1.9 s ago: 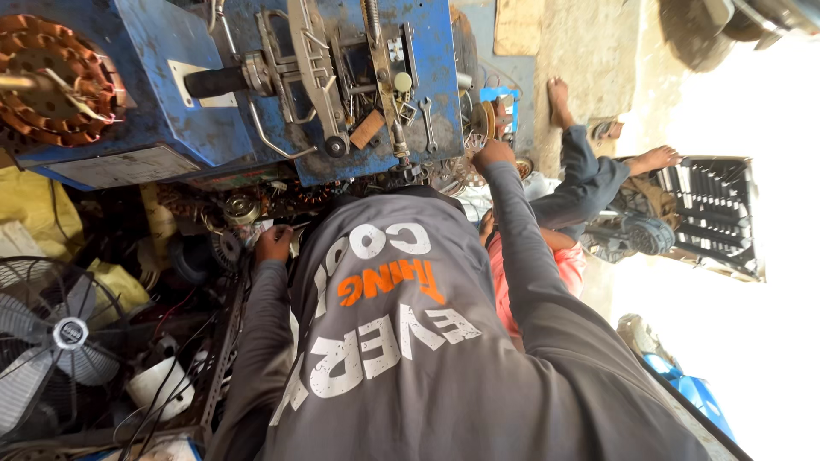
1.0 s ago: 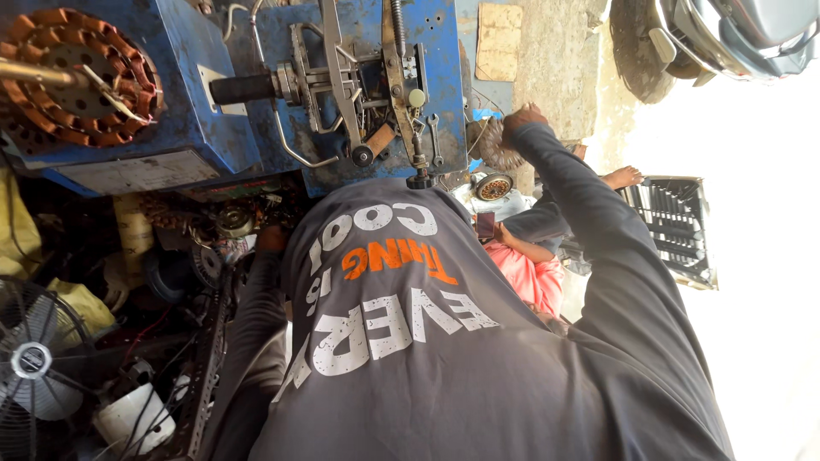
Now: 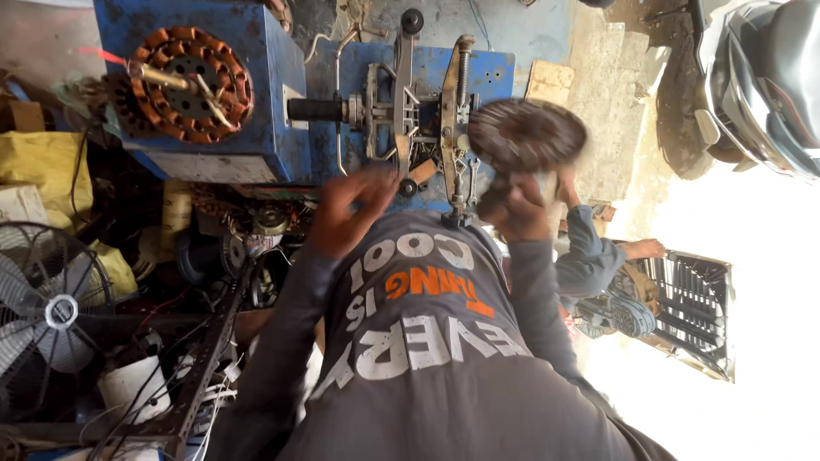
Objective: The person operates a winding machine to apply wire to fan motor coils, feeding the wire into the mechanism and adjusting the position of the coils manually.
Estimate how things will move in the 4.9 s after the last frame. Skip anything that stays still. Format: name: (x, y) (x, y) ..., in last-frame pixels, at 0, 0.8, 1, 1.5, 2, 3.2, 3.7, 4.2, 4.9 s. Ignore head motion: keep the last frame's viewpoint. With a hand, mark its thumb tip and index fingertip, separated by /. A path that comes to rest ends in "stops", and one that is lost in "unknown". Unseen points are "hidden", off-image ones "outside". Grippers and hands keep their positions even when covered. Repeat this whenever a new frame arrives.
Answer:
unwound fan stator with shaft: (527, 136) (472, 130) (467, 127) (470, 126) (472, 124) (474, 112) (469, 117) stops
small steel wrench: (473, 182) (473, 182) (473, 182) (473, 182) (473, 182) (473, 182) (473, 182) (473, 182) (494, 183)
left hand: (388, 199)/(391, 185) (453, 145)/(455, 128) (451, 140)/(456, 122) (455, 134)/(464, 115) (462, 126)/(463, 106) (457, 121)/(465, 92) (406, 114)/(407, 89) (378, 188)/(375, 175) (380, 196)/(377, 182)
right hand: (531, 184)/(516, 164) (468, 174)/(461, 168) (464, 172)/(457, 164) (463, 167)/(457, 163) (465, 161)/(457, 165) (466, 148)/(457, 156) (470, 153)/(457, 158) (498, 175)/(485, 171) (494, 194)/(511, 186)

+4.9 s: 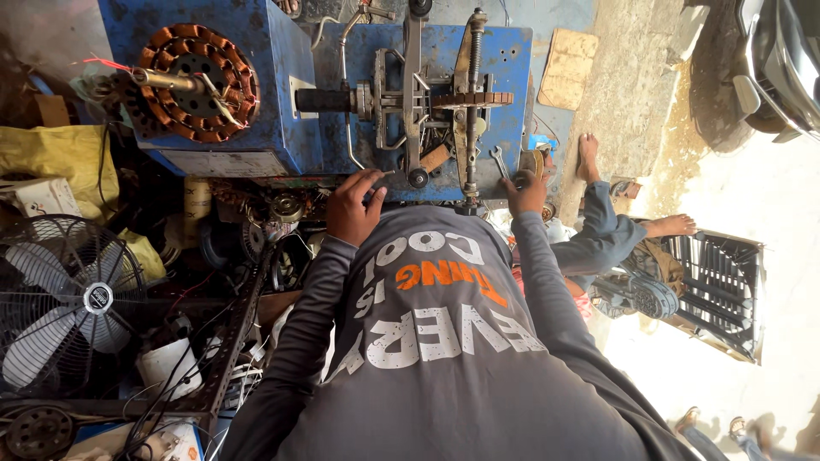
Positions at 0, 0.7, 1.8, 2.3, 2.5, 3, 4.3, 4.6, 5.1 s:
small steel wrench: (502, 168) (378, 157) hidden (518, 146) (506, 152) (483, 164) hidden hidden hidden
bent metal wire-guide arm: (351, 152) (351, 156) (366, 144) (361, 117) (361, 125) (355, 144) hidden hidden hidden
left hand: (383, 188)/(379, 174) (356, 171)/(364, 166) (371, 167)/(367, 153) (384, 150)/(377, 137) (386, 125)/(393, 98) (393, 168)/(382, 127) (405, 150)/(399, 138) (397, 142)/(391, 139) (406, 149)/(402, 147)
right hand: (502, 179)/(519, 170) (402, 188)/(395, 187) (375, 160)/(360, 171) (514, 164)/(506, 177) (501, 174)/(498, 185) (488, 173)/(495, 168) (424, 165)/(416, 173) (425, 162)/(418, 171) (441, 142)/(444, 162)

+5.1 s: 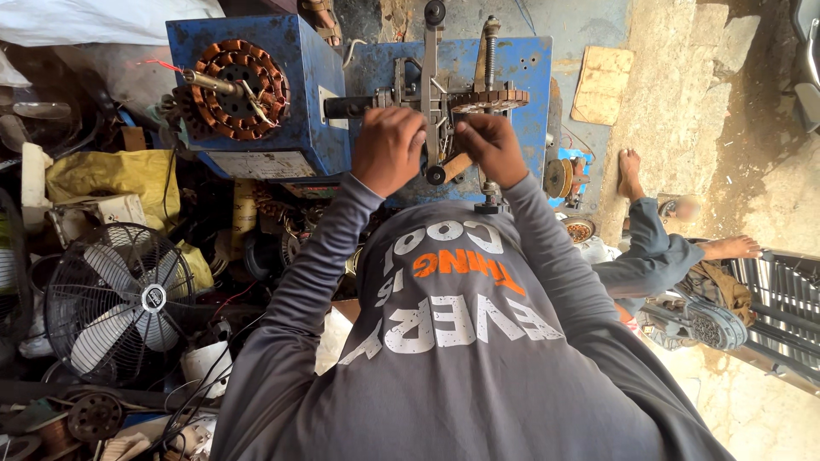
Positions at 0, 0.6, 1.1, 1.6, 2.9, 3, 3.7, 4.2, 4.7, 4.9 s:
left hand: (423, 130)/(420, 129) (430, 139)/(430, 136) (429, 136)/(431, 130) (430, 142)/(433, 136) (421, 148)/(431, 141) (421, 149)/(430, 142) (421, 152)/(430, 145) (422, 154)/(428, 147) (427, 158)/(425, 153) (423, 163)/(421, 159)
right hand: (458, 125)/(462, 145) (459, 127)/(464, 143) (485, 154)/(450, 142) (473, 172)/(446, 147) (458, 182)/(446, 156) (475, 173)/(443, 146) (470, 168)/(455, 138) (447, 173)/(457, 173) (479, 134)/(503, 117) (487, 141)/(502, 125)

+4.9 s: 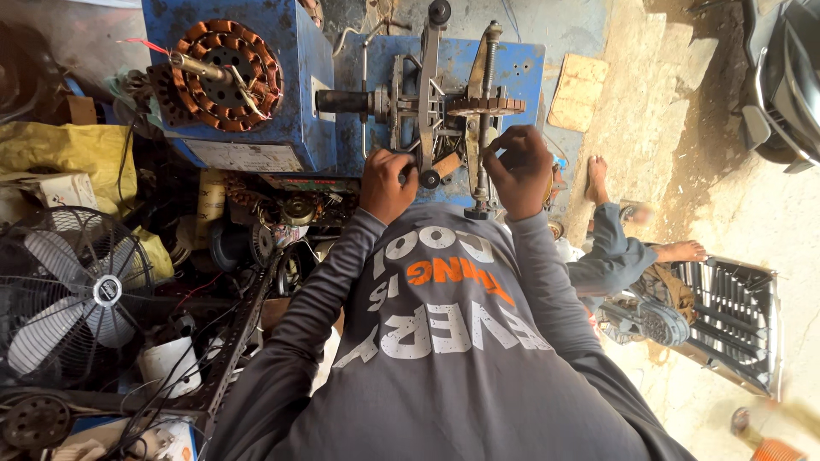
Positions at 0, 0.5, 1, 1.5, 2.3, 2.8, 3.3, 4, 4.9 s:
bent metal wire-guide arm: (364, 141) (364, 142) (363, 143) (368, 135) (384, 157) (394, 171) (394, 171) hidden hidden
left hand: (416, 171)/(413, 166) (413, 174)/(413, 166) (411, 175)/(411, 165) (410, 169)/(411, 156) (404, 118)/(409, 91) stops
right hand: (484, 155)/(499, 140) (443, 172)/(439, 149) (435, 156)/(436, 151) (493, 138)/(483, 138) (482, 138)/(475, 143) (496, 130)/(485, 130) (527, 109)/(507, 105) (528, 110)/(511, 113) (523, 108)/(514, 99)

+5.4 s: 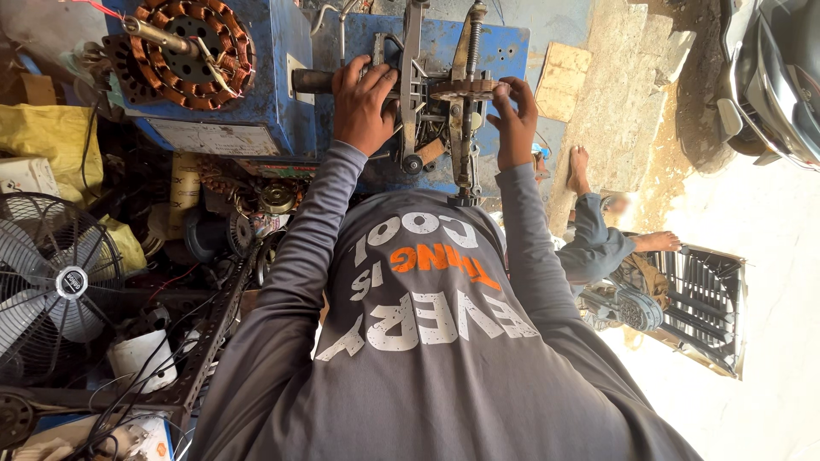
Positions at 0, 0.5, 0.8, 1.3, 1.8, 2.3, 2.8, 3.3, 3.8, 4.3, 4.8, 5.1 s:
unwound fan stator with shaft: (469, 90) (466, 89) (470, 85) (468, 89) (462, 88) (447, 86) (445, 86) (450, 83) (453, 84) (456, 86) (461, 88) (462, 77)
sliding stator clamp with spring rod: (465, 118) (465, 118) (465, 118) (465, 118) (465, 118) (465, 118) (458, 110) (452, 110) (448, 111) (457, 110) stops
left hand: (392, 101)/(392, 72) (392, 112)/(391, 73) (377, 111)/(392, 72) (378, 111)/(390, 77) (378, 114)/(391, 53) (381, 116)/(391, 58) (386, 120)/(394, 67) (391, 106)/(397, 80) (386, 105)/(391, 87) (383, 97)/(387, 84) stops
right hand: (500, 89)/(501, 83) (477, 86)/(490, 81) (490, 91)/(495, 83) (479, 102)/(493, 83) (500, 74)/(504, 65) (472, 88)/(459, 79) (460, 80)/(455, 83) (457, 80)/(449, 80) (461, 68)/(448, 70) (498, 29)/(466, 46) (546, 35)/(505, 26) (522, 70)/(513, 77)

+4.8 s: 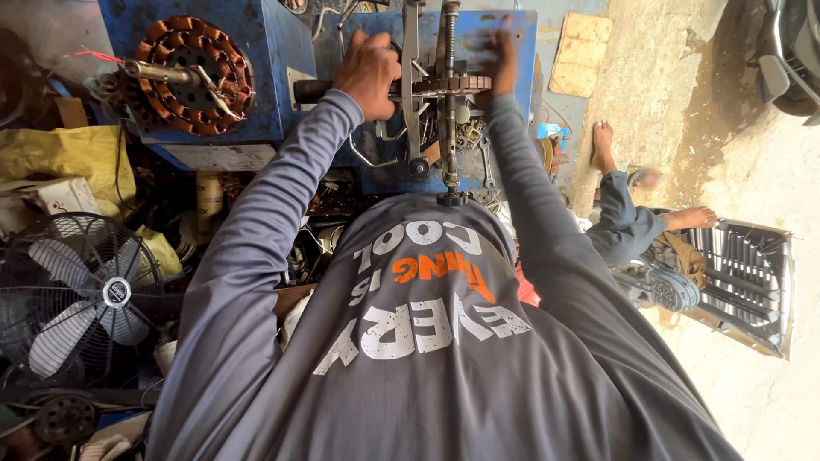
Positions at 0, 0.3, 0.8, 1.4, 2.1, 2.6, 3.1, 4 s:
small steel wrench: (486, 164) (486, 164) (503, 169) hidden hidden hidden hidden (494, 147)
bent metal wire-guide arm: (365, 159) (365, 159) (365, 159) (365, 159) (365, 159) (365, 159) (360, 147) (349, 125)
left hand: (376, 98)/(375, 87) (376, 99)/(376, 87) (381, 97)/(381, 81) (390, 91)/(389, 66) (411, 77)/(426, 42) (421, 76)/(419, 67) unknown
right hand: (540, 20)/(497, 13) (518, 57)/(510, 65) (508, 182)/(529, 167) (420, 190)/(421, 181) (356, 125)/(365, 138) (375, 144)/(380, 146) (357, 140)/(359, 133) (496, 159)/(504, 160)

